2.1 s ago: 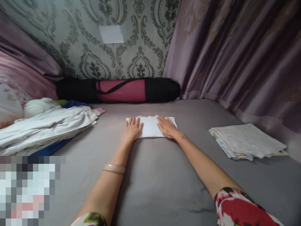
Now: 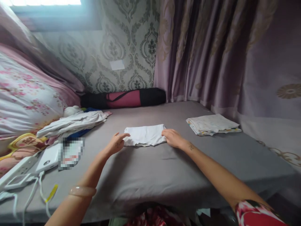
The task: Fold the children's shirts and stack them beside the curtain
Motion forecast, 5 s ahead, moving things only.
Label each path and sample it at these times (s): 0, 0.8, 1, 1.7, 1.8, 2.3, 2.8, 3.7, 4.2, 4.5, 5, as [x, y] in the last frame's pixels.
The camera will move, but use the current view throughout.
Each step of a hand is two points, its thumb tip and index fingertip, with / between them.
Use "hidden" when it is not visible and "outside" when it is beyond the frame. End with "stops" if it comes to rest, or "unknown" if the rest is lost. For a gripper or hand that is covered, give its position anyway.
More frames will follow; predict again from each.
left hand: [123, 141]/[132, 135] [141, 132]/[140, 127] [140, 134]/[140, 129] [162, 134]/[161, 128] [162, 134]/[161, 128] [164, 135]/[165, 129] [163, 134]/[163, 129] [136, 133]/[135, 129] [130, 134]/[132, 130] [125, 131]/[129, 128] [118, 131]/[122, 127]
right hand: [166, 136]/[159, 136] [145, 132]/[146, 126] [149, 131]/[149, 126] [164, 126]/[162, 125] [164, 125]/[162, 125] [164, 124]/[163, 125] [165, 124]/[162, 125] [152, 129]/[154, 125] [141, 133]/[142, 127] [137, 132]/[138, 126] [131, 134]/[133, 128]

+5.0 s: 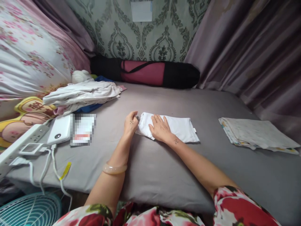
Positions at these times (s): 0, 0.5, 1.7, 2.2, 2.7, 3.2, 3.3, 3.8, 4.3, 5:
white children's shirt: [166, 127] [166, 127] [166, 127] [166, 127] [166, 127] [166, 127] [166, 127] [168, 128] [169, 129] [182, 127]
left hand: [135, 117]/[138, 112] [139, 115]/[140, 113] [165, 126]/[165, 117] [165, 126]/[164, 119] [163, 124]/[161, 118] [159, 123]/[156, 117] [156, 121]/[152, 115] [149, 121]/[143, 114] [147, 124]/[141, 127] unknown
right hand: [149, 124]/[151, 116] [139, 124]/[142, 115] [168, 126]/[170, 117] [170, 127]/[169, 119] [173, 126]/[175, 119] [176, 126]/[181, 119] [178, 125]/[183, 119] [188, 123]/[190, 118] [190, 128]/[195, 136] [202, 132]/[201, 131]

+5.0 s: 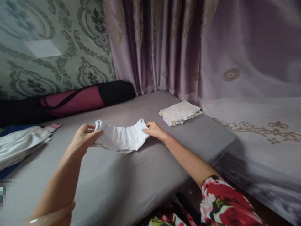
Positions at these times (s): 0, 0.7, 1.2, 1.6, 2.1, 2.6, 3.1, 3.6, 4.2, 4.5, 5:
white children's shirt: [120, 137] [180, 105] [182, 109] [180, 110] [177, 110] [174, 112] stops
pale pink long-sleeved shirt: [21, 143] [21, 143] [21, 143] [21, 143] [21, 143] [21, 143] [21, 143] [21, 143] [21, 143] [21, 143] outside
right hand: [144, 130]/[144, 130] [196, 98]/[193, 96] [197, 101]/[195, 98] [196, 106]/[197, 105] [183, 103]/[184, 103] [176, 108]/[178, 106] [169, 111]/[170, 107] unknown

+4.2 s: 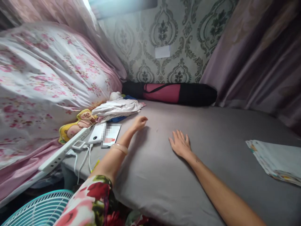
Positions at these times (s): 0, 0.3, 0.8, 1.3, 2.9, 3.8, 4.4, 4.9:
pale pink long-sleeved shirt: [118, 108] [118, 108] [121, 106] [135, 96] [180, 128] [184, 132] stops
left hand: [145, 121]/[148, 121] [116, 109]/[118, 107] [112, 111]/[110, 108] [133, 72]/[132, 74] [177, 119]/[180, 118] [185, 124]/[184, 128] [172, 132]/[170, 129] [168, 129]/[168, 130]
right hand: [170, 138]/[173, 132] [171, 138]/[174, 132] [171, 138]/[173, 132] [171, 139]/[173, 133] [197, 138]/[194, 137] [191, 130]/[188, 127] [196, 130]/[195, 129] [196, 130]/[195, 129]

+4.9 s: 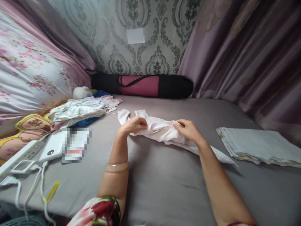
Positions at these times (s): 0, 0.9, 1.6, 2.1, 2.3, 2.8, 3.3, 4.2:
pale pink long-sleeved shirt: [161, 131] [165, 134] [168, 133] [175, 130] [173, 127] [157, 145] [150, 140] [153, 126]
left hand: [146, 128]/[146, 129] [144, 119]/[144, 115] [118, 77]/[117, 78] [133, 75]/[130, 78] [137, 77]/[133, 83] [133, 88]/[132, 90] [130, 97]/[131, 98] [134, 83]/[135, 88]
right hand: [174, 125]/[173, 124] [182, 124]/[181, 124] [217, 77]/[208, 78] [211, 73]/[208, 77] [205, 79]/[205, 82] [192, 99]/[195, 100] [207, 125]/[194, 121] [190, 79]/[188, 85]

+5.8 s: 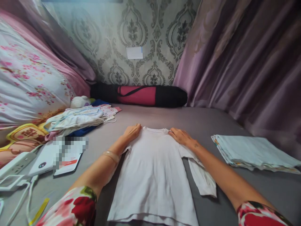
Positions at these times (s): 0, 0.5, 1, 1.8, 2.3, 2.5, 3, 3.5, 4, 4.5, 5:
pale pink long-sleeved shirt: [153, 171] [154, 148] [153, 145] [152, 144] [152, 141] stops
left hand: [142, 128]/[140, 129] [144, 116]/[142, 117] [147, 114]/[145, 117] [145, 115]/[142, 114] [170, 123]/[173, 122] [171, 124]/[174, 123] [175, 127]/[173, 121] [177, 129]/[174, 121] [178, 129]/[174, 121] [174, 128]/[174, 121] unknown
right hand: [170, 132]/[171, 134] [168, 120]/[169, 121] [163, 117]/[164, 117] [173, 114]/[172, 114] [187, 144]/[190, 142] [189, 142]/[189, 141] [206, 135]/[203, 135] [188, 125]/[186, 124] [187, 123]/[184, 122] [173, 125]/[175, 122] [193, 131]/[195, 128]

